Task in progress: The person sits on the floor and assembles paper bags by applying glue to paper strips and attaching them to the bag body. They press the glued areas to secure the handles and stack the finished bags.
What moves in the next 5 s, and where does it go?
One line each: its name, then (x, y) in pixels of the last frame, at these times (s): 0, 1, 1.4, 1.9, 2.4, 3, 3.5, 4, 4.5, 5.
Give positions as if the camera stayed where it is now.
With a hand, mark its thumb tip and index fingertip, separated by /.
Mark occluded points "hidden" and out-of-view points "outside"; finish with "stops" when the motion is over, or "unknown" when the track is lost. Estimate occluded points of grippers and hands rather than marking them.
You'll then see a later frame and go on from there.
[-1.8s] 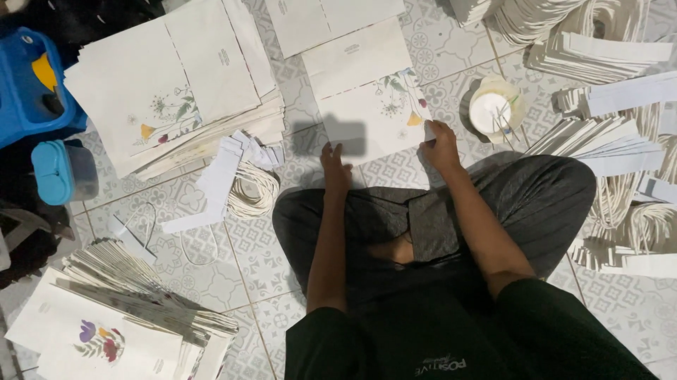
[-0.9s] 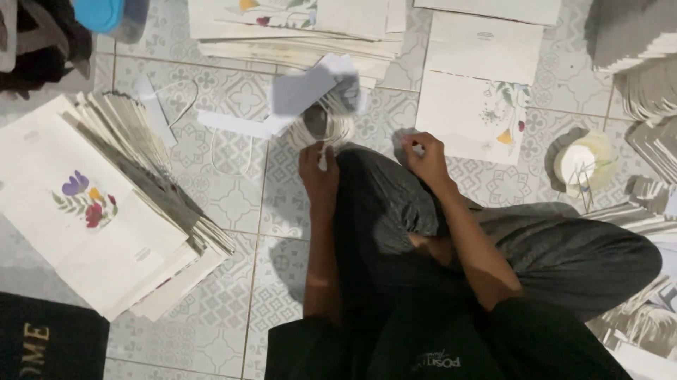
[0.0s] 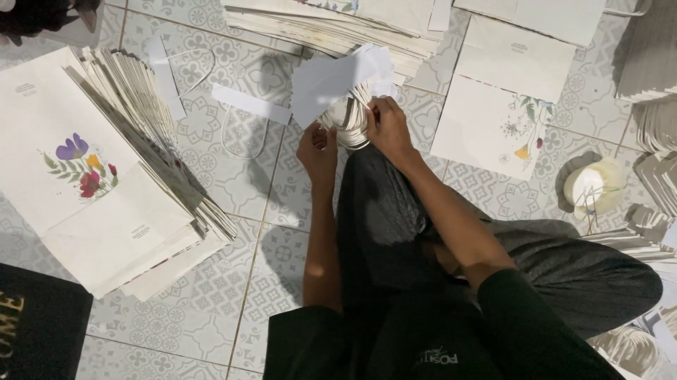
cord handle with paper strip: (330, 87) (471, 107) (460, 117) (466, 107) (519, 141) (507, 170) (517, 172) (519, 161) (537, 167) (542, 173)
cord handle with paper strip: hidden (466, 108) (457, 118) (462, 105) (473, 108) stops
thin glue stick: hidden hidden hidden hidden hidden (590, 201) (609, 209) (612, 208) (597, 208) (600, 207)
left hand: (333, 128)/(319, 125) (440, 124)/(435, 124) (428, 124)/(423, 136) (444, 114)/(439, 122) (487, 131)/(486, 148) (509, 176)/(507, 185) (512, 171)/(487, 161) (501, 167)/(490, 152) (510, 168)/(507, 172) (517, 173)/(514, 176)
right hand: (367, 110)/(370, 107) (478, 140)/(481, 140) (467, 149)/(471, 148) (471, 142)/(474, 138) (533, 176)/(532, 173) (582, 218)/(585, 219) (611, 224)/(606, 224) (616, 219)/(608, 219) (590, 222)/(589, 222) (595, 223)/(590, 222)

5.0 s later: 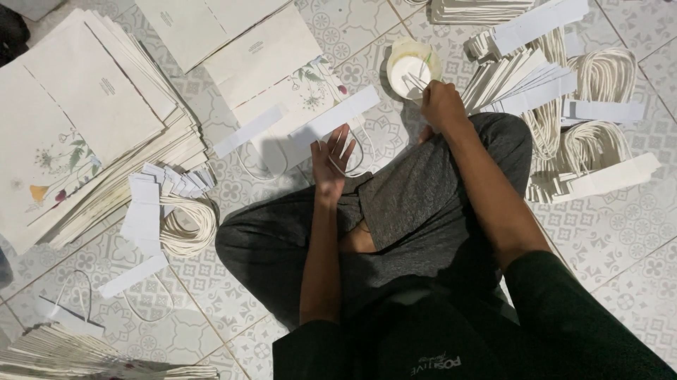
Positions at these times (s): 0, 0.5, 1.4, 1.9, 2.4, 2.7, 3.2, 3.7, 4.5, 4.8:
cord handle with paper strip: (336, 122) (344, 120) (337, 115) (334, 113) stops
thin glue stick: (419, 84) (419, 87) (420, 82) (429, 86) (314, 134) (313, 133) (316, 133) (347, 118) (338, 123) (355, 109)
left hand: (319, 143)/(324, 144) (326, 139)/(336, 131) (322, 131)/(321, 113) (323, 129)/(316, 111) (323, 133)/(317, 130) (322, 135)/(314, 132) (323, 137)/(315, 131) (325, 136)/(312, 113) stops
right hand: (429, 99)/(428, 100) (431, 101)/(429, 103) (430, 94)/(433, 92) (444, 85)/(441, 85) (339, 142)/(333, 143) (338, 141)/(331, 143) (337, 139)/(333, 141) (363, 124)/(359, 125) (354, 129)/(351, 127) (369, 119)/(367, 116)

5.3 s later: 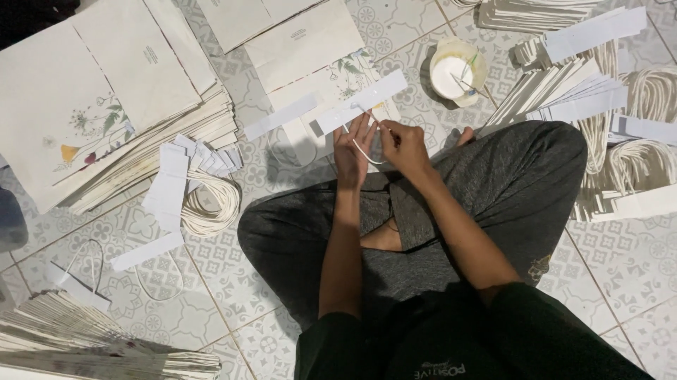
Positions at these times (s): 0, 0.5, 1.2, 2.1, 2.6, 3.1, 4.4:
cord handle with paper strip: (363, 109) (362, 110) (366, 111) (366, 112) (361, 110) (357, 103) (378, 83)
thin glue stick: (370, 116) (397, 102) (353, 131) (403, 103) (472, 89) (462, 84) (462, 84)
left hand: (356, 134)/(342, 109) (356, 134)/(340, 107) (357, 131)/(346, 109) (349, 144)/(354, 118) (351, 134)/(341, 109) (343, 128)/(337, 107) (337, 151)/(330, 130)
right hand: (383, 127)/(379, 126) (411, 117)/(406, 115) (370, 137)/(359, 134) (418, 115)/(412, 115) (472, 98)/(488, 91) (394, 119)/(381, 129) (377, 125)/(374, 122)

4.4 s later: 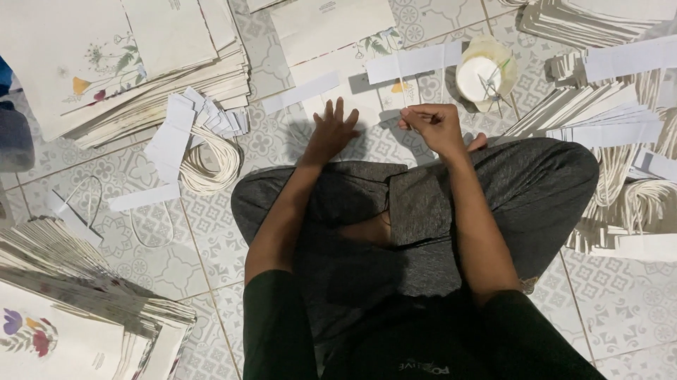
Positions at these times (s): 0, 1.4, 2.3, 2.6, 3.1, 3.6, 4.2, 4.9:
cord handle with paper strip: (416, 70) (371, 114) (374, 105) (376, 103) (381, 110) stops
left hand: (357, 134)/(354, 111) (352, 88)/(349, 81) (352, 88)/(350, 81) (356, 92)/(355, 86) (361, 102)/(361, 96) stops
right hand: (406, 113)/(403, 110) (387, 143)/(389, 153) (376, 132)/(379, 144) (365, 137)/(368, 141) (406, 126)/(412, 120) (403, 121)/(406, 120) stops

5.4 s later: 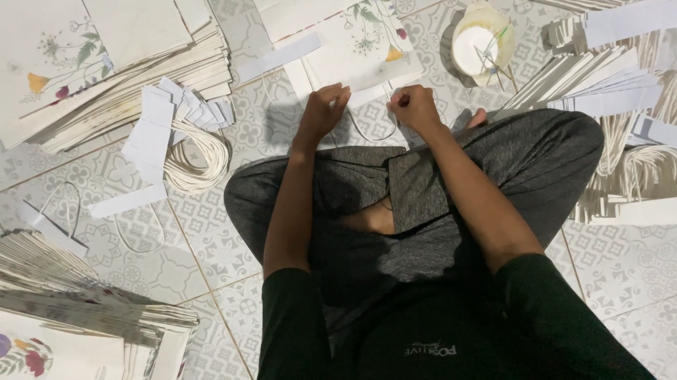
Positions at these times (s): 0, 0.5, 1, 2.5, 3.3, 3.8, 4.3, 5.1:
cord handle with paper strip: (367, 100) (367, 101) (367, 102) (366, 103) (362, 113) (361, 107) (363, 113) (367, 122)
left hand: (352, 91)/(352, 92) (352, 90)/(351, 92) (351, 88)/(350, 95) (351, 89)/(350, 89) (343, 113)/(343, 96) (337, 121)/(338, 95) (345, 123)/(338, 97) (321, 117)/(321, 126)
right hand: (393, 105)/(395, 105) (393, 107)/(395, 108) (394, 106)/(395, 108) (392, 109)/(393, 111) (377, 105)/(378, 87) (363, 103)/(372, 78) (343, 116)/(337, 97) (310, 98)/(318, 96)

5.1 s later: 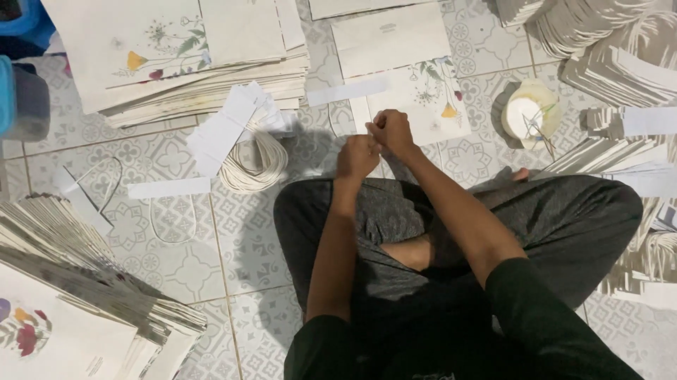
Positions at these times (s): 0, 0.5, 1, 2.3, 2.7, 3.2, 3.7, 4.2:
cord handle with paper strip: (348, 99) (357, 98) (416, 97) (442, 121) stops
thin glue stick: (537, 131) (537, 131) (513, 119) (524, 120) (516, 127) (504, 126) stops
left hand: (377, 147)/(373, 155) (343, 100)/(346, 103) (399, 109)/(405, 107) (432, 128)/(430, 121) (432, 127)/(431, 122) stops
right hand: (367, 129)/(375, 128) (391, 130)/(392, 127) (523, 118)/(519, 121) (545, 151)/(539, 154) (537, 148)/(534, 144) (525, 145)/(521, 143) (533, 140)/(529, 142) (529, 145)/(525, 142)

